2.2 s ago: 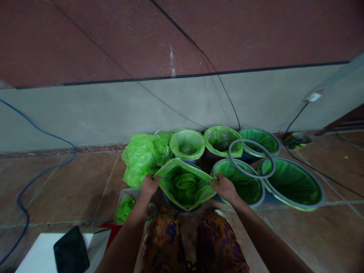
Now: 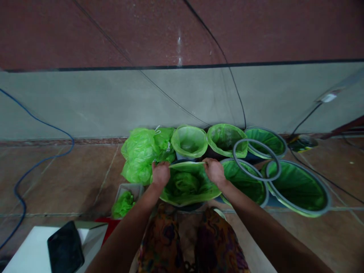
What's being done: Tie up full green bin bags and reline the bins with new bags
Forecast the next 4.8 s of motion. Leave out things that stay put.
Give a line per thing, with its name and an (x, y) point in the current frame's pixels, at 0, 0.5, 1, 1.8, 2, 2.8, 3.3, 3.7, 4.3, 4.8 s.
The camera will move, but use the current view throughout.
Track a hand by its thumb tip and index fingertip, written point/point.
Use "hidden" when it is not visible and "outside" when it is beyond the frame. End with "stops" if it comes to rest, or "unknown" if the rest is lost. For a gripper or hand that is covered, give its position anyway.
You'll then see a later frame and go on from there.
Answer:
full green drawstring bin bag: (187, 184) (187, 183) (187, 183) (188, 186) (190, 189) (192, 183) (192, 180) (184, 185) (183, 190) (188, 189)
left hand: (166, 169)/(169, 168) (165, 177)/(169, 168) (164, 195)/(166, 197) (166, 206)/(176, 198) (170, 211)/(178, 208) (182, 199)/(185, 198) (188, 173)/(190, 177) (180, 151)/(184, 152) (182, 156)/(184, 153) (189, 169)/(193, 174)
right hand: (205, 164)/(202, 164) (200, 173)/(197, 168) (203, 204)/(203, 206) (197, 185)/(192, 181) (194, 176)/(190, 175) (196, 162)/(196, 161) (191, 152)/(190, 153) (187, 155)/(187, 158) (178, 175)/(179, 179) (191, 154)/(191, 156)

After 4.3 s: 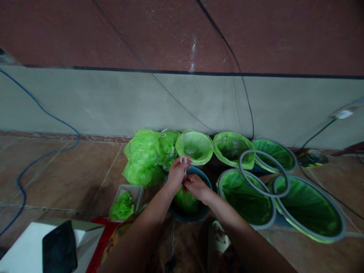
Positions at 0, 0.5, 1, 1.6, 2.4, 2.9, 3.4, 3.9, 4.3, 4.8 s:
left hand: (188, 163)/(190, 160) (193, 177)/(197, 183) unknown
right hand: (182, 183)/(182, 188) (197, 162)/(197, 164) (190, 164)/(187, 160) (191, 169)/(189, 171) (197, 186)/(194, 187) (195, 174)/(190, 171) (193, 178)/(188, 175) (201, 166)/(198, 166) (207, 162)/(206, 168) (197, 165)/(200, 173)

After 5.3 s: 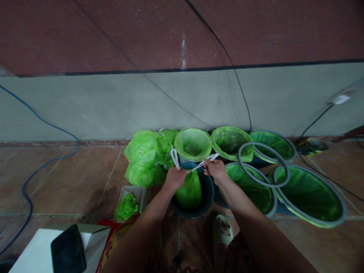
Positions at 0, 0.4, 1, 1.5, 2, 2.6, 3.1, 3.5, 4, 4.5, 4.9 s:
left hand: (187, 171)/(186, 177) (195, 168)/(193, 169) (195, 168)/(196, 175) (193, 171)/(192, 171) (192, 173)/(191, 170) (188, 174)/(193, 169) (191, 171)/(194, 165) (194, 173)/(193, 165) (194, 173)/(193, 166) (194, 173)/(193, 167) (195, 175)/(194, 170)
right hand: (203, 157)/(204, 163) (195, 163)/(196, 167) (192, 173)/(188, 170) (194, 172)/(196, 177) (192, 176)/(198, 182) (193, 177)/(197, 182) (191, 172)/(193, 177) (190, 172)/(193, 176) (191, 171)/(192, 177) (191, 173)/(192, 177) (193, 174)/(192, 178)

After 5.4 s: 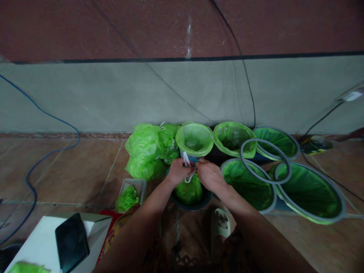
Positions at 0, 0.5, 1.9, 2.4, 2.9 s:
left hand: (193, 170)/(194, 168) (185, 174)/(186, 173) (188, 163)/(184, 160) (192, 183)/(192, 163) (185, 168)/(188, 168)
right hand: (200, 169)/(197, 171) (204, 173)/(201, 174) (192, 178)/(189, 177) (192, 166)/(192, 170) (189, 175)/(191, 158)

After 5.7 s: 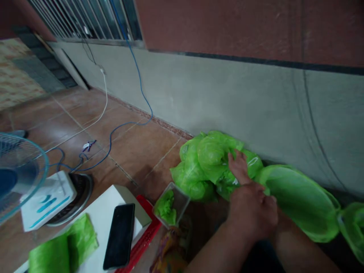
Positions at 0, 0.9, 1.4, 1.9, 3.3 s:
empty green bin bag: (167, 208) (175, 206) (310, 241) outside (281, 228)
left hand: (274, 199)/(275, 199) (257, 199)/(250, 186) outside outside (262, 198)/(260, 187)
right hand: (228, 155)/(232, 152) (217, 195)/(212, 190) outside outside outside

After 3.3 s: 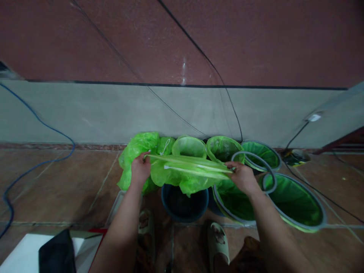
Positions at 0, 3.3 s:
right hand: (229, 172)/(225, 165) (184, 196)/(186, 202)

